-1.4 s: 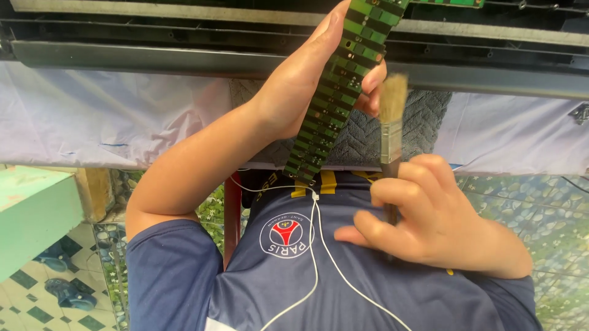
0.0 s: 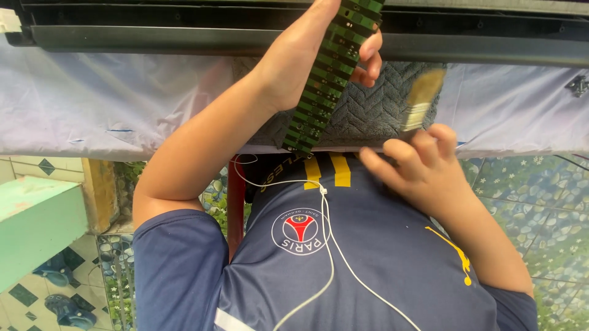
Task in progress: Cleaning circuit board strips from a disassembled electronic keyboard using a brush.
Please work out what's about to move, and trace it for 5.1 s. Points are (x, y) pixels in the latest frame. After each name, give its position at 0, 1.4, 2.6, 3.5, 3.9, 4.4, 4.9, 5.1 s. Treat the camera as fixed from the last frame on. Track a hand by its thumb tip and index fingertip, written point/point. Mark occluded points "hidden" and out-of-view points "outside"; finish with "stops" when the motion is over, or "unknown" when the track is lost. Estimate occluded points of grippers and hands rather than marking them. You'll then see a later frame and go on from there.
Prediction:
long green and orange circuit board strip: (361, 9) outside (360, 1) outside outside outside outside outside
paintbrush with dark handle: (410, 131) (428, 160) (417, 102) stops
left hand: outside/(370, 38) outside/(356, 16) outside/(363, 37) outside outside outside outside outside
right hand: (390, 150)/(367, 153) (433, 205)/(406, 224) (393, 201)/(358, 206) (367, 192)/(326, 189) (412, 283)/(346, 270) (328, 167)/(303, 167) (388, 239)/(345, 243) (360, 169)/(401, 183)

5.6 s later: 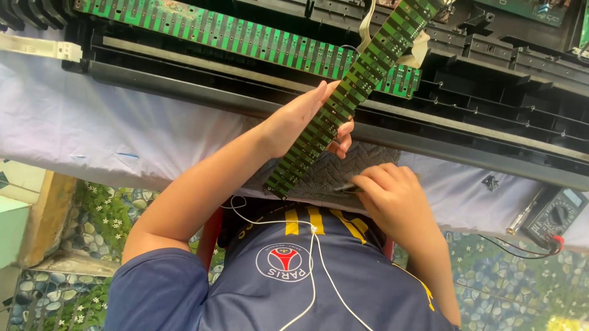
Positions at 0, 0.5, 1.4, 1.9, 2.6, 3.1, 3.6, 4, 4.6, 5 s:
long green and orange circuit board strip: (354, 90) (363, 84) (364, 69) (362, 76) (360, 73) (348, 61) (349, 70) stops
paintbrush with dark handle: (359, 187) (446, 70) (408, 90) (368, 169) (319, 205) (319, 195) (320, 177) (381, 146) (327, 192) (371, 157)
left hand: (332, 83)/(355, 86) (325, 77)/(366, 99) (334, 76)/(349, 108) (340, 89)/(358, 122) (335, 82)/(366, 88) (327, 67)/(351, 85) (322, 72)/(355, 75) (317, 59)/(355, 89) (301, 52)/(355, 75) (307, 57)/(357, 77)
right hand: (363, 190)/(356, 183) (431, 84)/(417, 89) (427, 115)/(412, 109) (355, 180)/(349, 177) (315, 225)/(308, 218) (325, 197)/(313, 192) (321, 179)/(312, 167) (381, 149)/(379, 144) (316, 197)/(314, 194) (383, 156)/(362, 163)

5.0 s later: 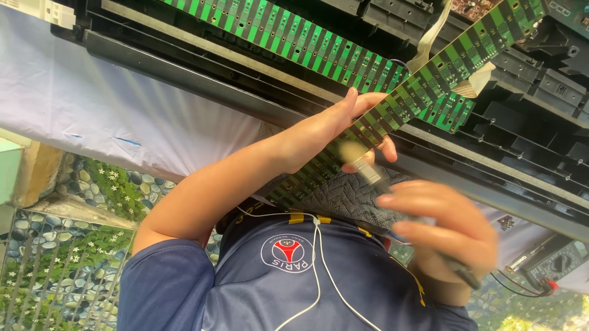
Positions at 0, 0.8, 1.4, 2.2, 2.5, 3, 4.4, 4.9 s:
long green and orange circuit board strip: (396, 109) (426, 127) (429, 143) (441, 143) stops
paintbrush with dark handle: (400, 210) (469, 168) (467, 176) (471, 176) (470, 166) (551, 186) (453, 190) (366, 233)
left hand: (357, 92)/(405, 112) (378, 136)/(412, 125) (387, 152)/(412, 134) (384, 183)/(408, 160) (383, 173)/(407, 153) (389, 166)/(401, 161) (390, 143)/(397, 165) (378, 122)/(390, 177)
right hand: (423, 237)/(394, 228) (487, 134)/(462, 125) (460, 136)/(446, 137) (488, 137)/(472, 142) (506, 148)/(467, 135) (540, 136)/(560, 163) (423, 227)/(419, 202) (347, 279)/(352, 251)

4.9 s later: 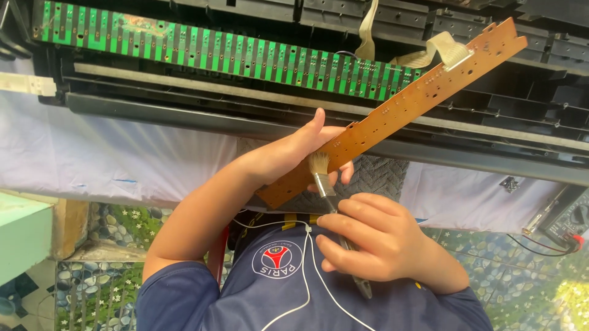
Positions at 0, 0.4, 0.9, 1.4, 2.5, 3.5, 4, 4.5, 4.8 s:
long green and orange circuit board strip: (391, 115) (374, 125) (373, 127) (372, 132) (388, 127) (393, 128) (395, 126) (391, 129) (383, 125)
paintbrush with dark handle: (338, 221) (306, 246) (308, 239) (453, 165) (322, 217) (363, 228) (316, 215) (541, 135) (438, 144)
left hand: (324, 112)/(359, 162) (315, 117)/(353, 162) (314, 115)/(358, 161) (314, 125)/(356, 166) (339, 133)/(351, 169) (344, 139)/(367, 146) (336, 136)/(368, 149) (342, 145)/(360, 161) (340, 135)/(363, 156)
right hand: (322, 268)/(329, 240) (293, 292)/(301, 262) (314, 265)/(303, 247) (470, 200)/(452, 175) (340, 235)/(320, 228) (381, 272)/(355, 249) (324, 236)/(307, 229) (537, 160)/(521, 149) (411, 174)/(406, 163)

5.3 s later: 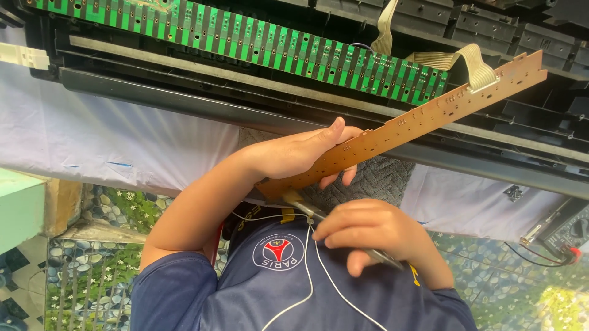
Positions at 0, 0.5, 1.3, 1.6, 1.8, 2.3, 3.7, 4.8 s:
paintbrush with dark handle: (336, 228) (376, 199) (394, 189) (332, 218) (322, 216) (437, 177) (318, 240) (395, 219)
left hand: (340, 117)/(373, 161) (342, 118)/(373, 156) (347, 129)/(374, 159) (339, 119)/(372, 157) (338, 118)/(373, 156) (341, 128)/(372, 160) (342, 124)/(374, 156) (351, 144)/(365, 159)
right hand: (351, 277)/(325, 245) (407, 227)/(371, 210) (398, 251)/(382, 213) (357, 256)/(328, 236) (347, 246)/(320, 236) (476, 210)/(436, 189) (326, 275)/(311, 265) (417, 245)/(386, 232)

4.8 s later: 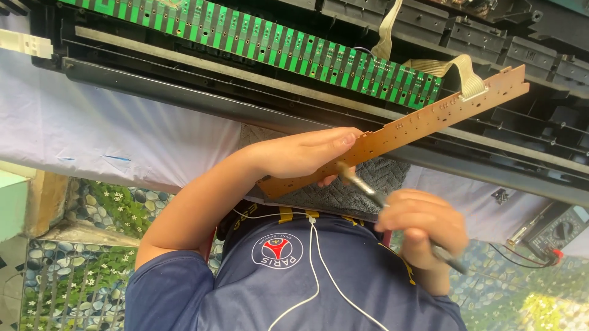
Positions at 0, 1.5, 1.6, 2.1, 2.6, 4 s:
long green and orange circuit board strip: (396, 133) (401, 155) (402, 155) (377, 144) (389, 142) (392, 140)
paintbrush with dark handle: (394, 211) (438, 191) (442, 195) (427, 265) (382, 240) (443, 208)
left hand: (353, 140)/(364, 157) (345, 197)/(368, 159) (349, 199)/(370, 154) (339, 173)/(374, 159) (346, 172)/(366, 169) (347, 172)/(363, 158)
right hand: (416, 234)/(385, 225) (482, 207)/(461, 199) (488, 208)/(465, 203) (426, 268)/(414, 266) (364, 238)/(361, 235) (356, 256)/(319, 264)

